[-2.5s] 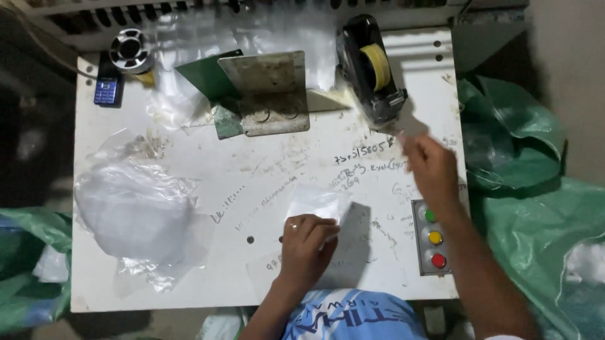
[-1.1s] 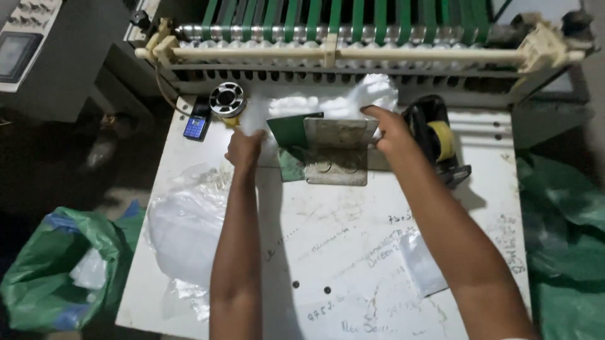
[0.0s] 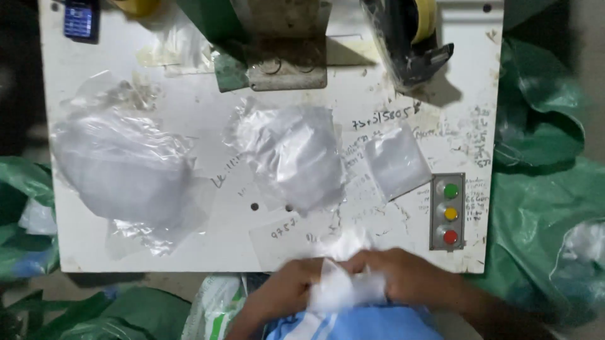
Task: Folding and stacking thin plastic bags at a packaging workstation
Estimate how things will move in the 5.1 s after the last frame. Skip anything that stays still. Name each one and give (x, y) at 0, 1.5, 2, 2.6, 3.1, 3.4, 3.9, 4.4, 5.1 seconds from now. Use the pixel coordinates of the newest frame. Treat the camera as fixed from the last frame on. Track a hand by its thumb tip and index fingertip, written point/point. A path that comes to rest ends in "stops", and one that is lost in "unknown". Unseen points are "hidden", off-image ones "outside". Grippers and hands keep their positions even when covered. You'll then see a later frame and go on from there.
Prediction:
bundle of clear plastic bags: (342, 269) (312, 227) (306, 219) (288, 241) (281, 237) (273, 241) (237, 213) (207, 227) (206, 246)
left hand: (332, 289)/(336, 289) (217, 208)/(209, 213) (212, 219)/(212, 216) (236, 216)/(250, 224) (264, 218)/(266, 226) (255, 224)/(248, 225) (253, 232)/(245, 230) (246, 239)/(215, 220) (220, 232)/(214, 235)
right hand: (366, 296)/(347, 275) (313, 229)/(314, 216) (308, 217)/(316, 194) (283, 237)/(287, 226) (282, 244)/(278, 243) (262, 230)/(272, 202) (265, 197)/(263, 186) (206, 279)/(209, 268) (256, 269)/(236, 252)

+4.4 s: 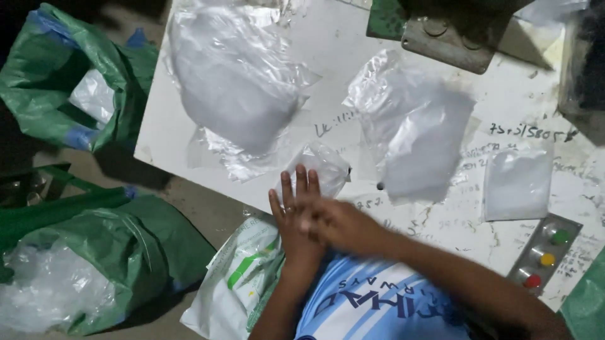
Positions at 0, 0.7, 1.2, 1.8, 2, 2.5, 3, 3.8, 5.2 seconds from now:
bundle of clear plastic bags: (317, 175) (319, 196) (342, 223) (334, 213) (343, 206) (374, 213) (371, 203) (560, 182) (561, 179)
bundle of clear plastic bags: (414, 127) (414, 127) (414, 127) (414, 127) (414, 127) (414, 127) (414, 127) (414, 127) (429, 275)
left hand: (329, 200)/(312, 170) (310, 183)/(303, 185) (328, 211)/(320, 200) (309, 213)/(302, 210) (320, 215)/(319, 218) (368, 231)/(366, 233) (389, 236)/(378, 225) (394, 126)/(356, 113) (411, 290)/(388, 274)
right hand: (301, 228)/(297, 217) (338, 234)/(324, 210) (342, 208)/(338, 193) (440, 158)/(435, 135) outside outside (400, 222)/(411, 245) (517, 192)/(534, 188) (455, 236)/(424, 230)

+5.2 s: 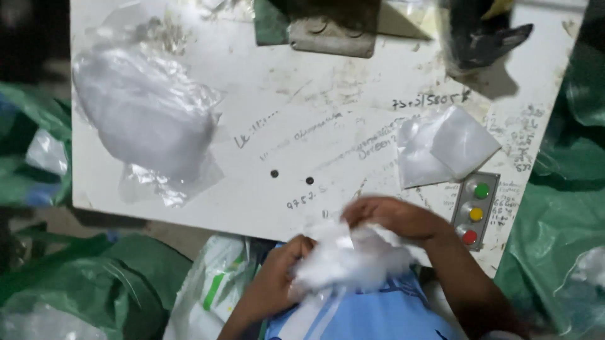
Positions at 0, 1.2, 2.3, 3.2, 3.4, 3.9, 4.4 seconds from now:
bundle of clear plastic bags: (350, 260) (339, 200) (310, 207) (306, 177) (316, 189) (324, 179) (324, 148)
left hand: (322, 278)/(306, 267) (313, 201)/(309, 193) (286, 185)/(285, 182) (320, 177)/(308, 182) (335, 178)/(328, 175) (356, 185)/(357, 180) (326, 176)/(325, 142)
right hand: (369, 218)/(345, 218) (336, 205)/(333, 182) (306, 212)/(302, 183) (326, 187)/(327, 187) (340, 182)/(343, 156) (350, 194)/(336, 192) (338, 160)/(347, 155)

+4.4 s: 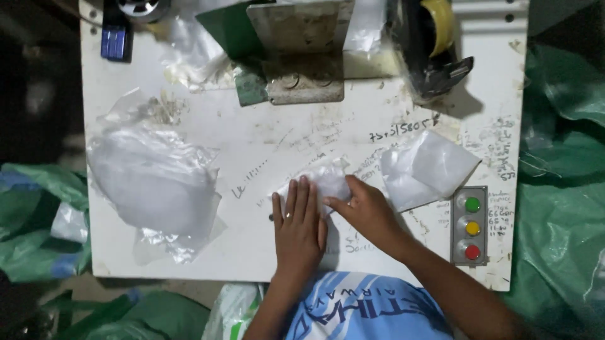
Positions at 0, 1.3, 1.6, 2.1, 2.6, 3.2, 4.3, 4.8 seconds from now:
bundle of clear plastic bags: (317, 187) (315, 224) (328, 237) (330, 244) (321, 244) (317, 210) (334, 245) (325, 240)
left hand: (321, 214)/(315, 183) (310, 214)/(308, 209) (320, 225)/(321, 221) (323, 233)/(313, 218) (306, 231)/(308, 227) (309, 212)/(290, 195) (323, 227)/(314, 222) (312, 237)/(304, 240)
right hand: (330, 198)/(338, 191) (325, 251)/(317, 226) (334, 251)/(328, 209) (334, 236)/(327, 212) (319, 241)/(308, 217) (330, 222)/(341, 185) (335, 225)/(338, 221) (388, 174)/(370, 165)

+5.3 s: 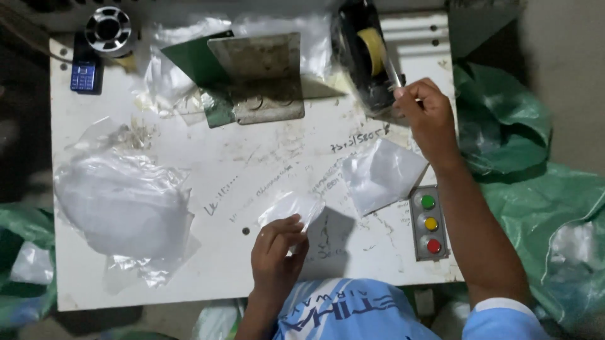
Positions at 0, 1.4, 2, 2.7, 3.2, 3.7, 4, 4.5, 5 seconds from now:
bundle of clear plastic bags: (291, 215) (394, 164) stops
bundle of clear plastic bags: (302, 47) (302, 47) (297, 4) (350, 140) (313, 199) (307, 266) (310, 285) (289, 254) (313, 236)
bundle of clear plastic bags: (180, 61) (180, 61) (127, 29) (243, 180) (252, 183) stops
left hand: (305, 231)/(300, 238) (154, 108)/(143, 112) (148, 42)/(129, 36) (298, 198)/(274, 178) (301, 210)/(288, 198) (297, 286)/(273, 314) (299, 274)/(289, 311) (280, 250)/(291, 255) (144, 235)/(160, 233)
right hand: (399, 91)/(399, 110) (342, 128)/(354, 104) (296, 9)/(324, 3) (360, 147)/(387, 128) (332, 229)/(383, 167) (338, 270)/(342, 243) (324, 327)/(314, 278) (300, 264)/(302, 235) (317, 234)/(315, 216)

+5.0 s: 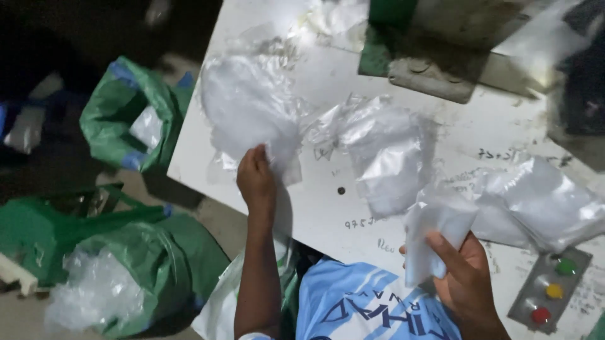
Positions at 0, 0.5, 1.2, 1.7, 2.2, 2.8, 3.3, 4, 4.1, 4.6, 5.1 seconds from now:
bundle of clear plastic bags: (437, 236) (375, 233) (364, 226) (325, 200) (320, 222) (333, 244) (341, 248) (380, 240) (381, 237) (397, 235) (493, 242)
left hand: (259, 149)/(268, 153) (359, 226)/(357, 220) (353, 217)/(346, 219) (325, 222)/(314, 204) (319, 206)/(317, 186) (332, 232)/(327, 227) (330, 235)/(325, 232) (362, 255)/(359, 256) (367, 258)/(362, 257) (393, 261)/(391, 263) (370, 199)/(366, 201)
right hand: (433, 235)/(430, 214) (375, 235)/(376, 225) (358, 211)/(364, 193) (345, 210)/(350, 192) (325, 207)/(323, 182) (338, 234)/(346, 227) (343, 222)/(340, 210) outside outside (401, 243)/(412, 266) (469, 255)/(487, 235)

